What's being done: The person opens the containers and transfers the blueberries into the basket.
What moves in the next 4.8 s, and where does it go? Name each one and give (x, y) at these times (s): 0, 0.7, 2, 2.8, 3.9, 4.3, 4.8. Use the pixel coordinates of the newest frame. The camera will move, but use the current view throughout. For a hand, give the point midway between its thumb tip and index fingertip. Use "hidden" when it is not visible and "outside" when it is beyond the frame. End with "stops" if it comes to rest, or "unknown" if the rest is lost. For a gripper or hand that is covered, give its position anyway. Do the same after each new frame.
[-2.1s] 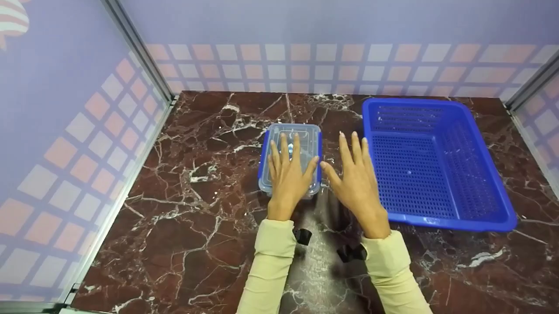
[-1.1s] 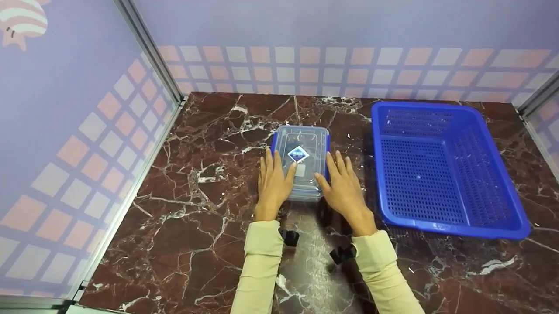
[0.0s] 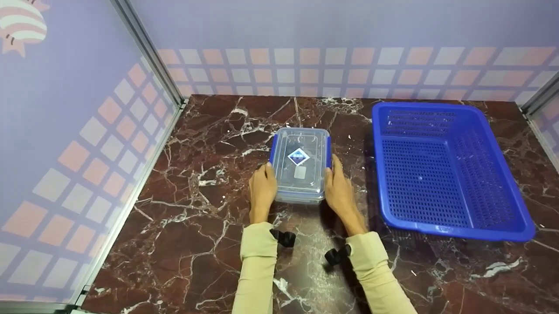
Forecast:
clear plastic lid with blue diamond sticker: (300, 161) (300, 161) (300, 161) (300, 161) (299, 161) (299, 157) (285, 152)
left hand: (268, 164) (267, 165) (265, 166) (262, 167) (271, 162) (270, 159) (254, 155)
right hand: (327, 157) (328, 161) (333, 167) (334, 166) (325, 165) (323, 161) (308, 160)

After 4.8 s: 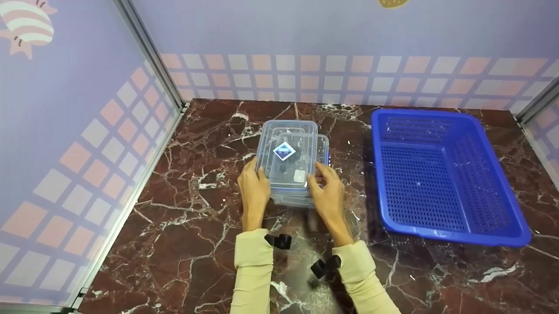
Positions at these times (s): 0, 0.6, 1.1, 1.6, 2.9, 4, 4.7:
clear plastic lid with blue diamond sticker: (286, 156) (264, 153) (249, 156) (239, 159) (230, 174) (231, 178) (231, 179)
left hand: (256, 158) (233, 157) (217, 159) (207, 162) (199, 174) (201, 180) (199, 175)
right hand: (309, 165) (281, 172) (263, 178) (251, 180) (239, 192) (239, 198) (233, 195)

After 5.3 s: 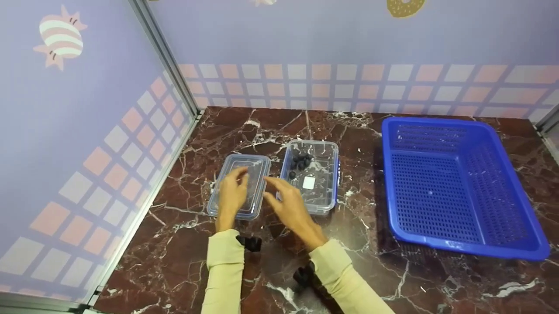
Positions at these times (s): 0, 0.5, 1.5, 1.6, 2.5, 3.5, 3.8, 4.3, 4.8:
dark blueberry: (292, 175) (292, 175) (292, 175) (291, 176) (292, 179) (310, 146) (321, 143) (344, 138) (370, 139)
left hand: (245, 168) (280, 175) stops
right hand: (262, 182) (290, 168) (290, 173) (289, 173) (287, 176) (308, 143) (320, 137) (341, 131) (368, 131)

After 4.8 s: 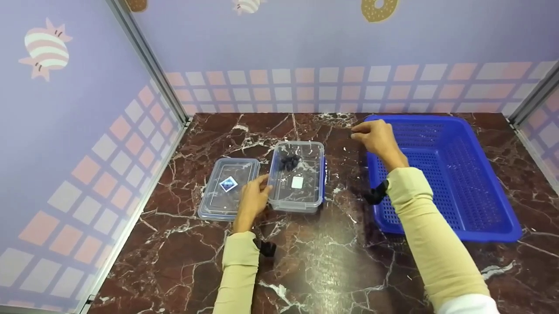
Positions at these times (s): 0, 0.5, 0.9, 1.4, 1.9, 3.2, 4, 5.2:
dark blueberry: (351, 136) (379, 137) (389, 153) (389, 166) (390, 166) (379, 174) stops
right hand: (350, 129) (376, 131) (387, 147) (387, 162) (388, 160) (382, 138) (331, 128) (296, 144)

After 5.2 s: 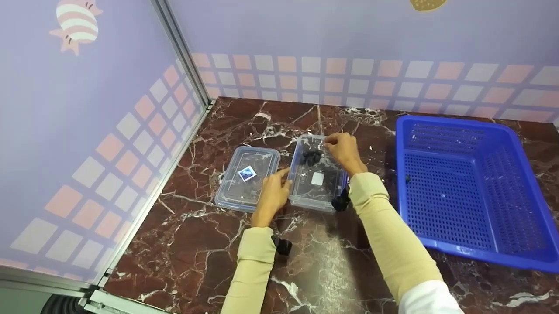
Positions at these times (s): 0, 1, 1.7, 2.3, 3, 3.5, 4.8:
dark blueberry: (318, 154) (318, 154) (315, 157) (316, 155) (318, 144) (328, 141) (372, 128)
right hand: (321, 139) (314, 151) (314, 155) (314, 155) (316, 141) (325, 137) (370, 123)

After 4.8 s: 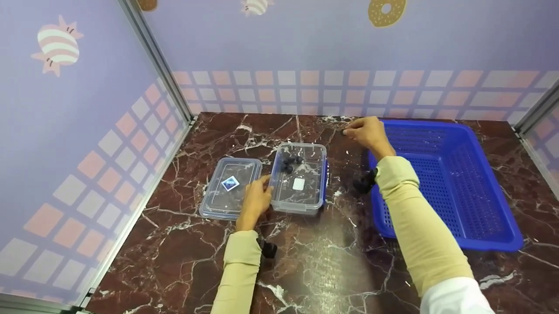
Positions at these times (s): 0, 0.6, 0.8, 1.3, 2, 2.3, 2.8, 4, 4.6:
dark blueberry: (344, 133) (366, 133) (372, 134) (387, 141) (389, 164) (388, 168) (384, 170) hidden hidden
right hand: (342, 128) (364, 127) (371, 129) (387, 137) (389, 161) (388, 163) (390, 160) (351, 123) (322, 133)

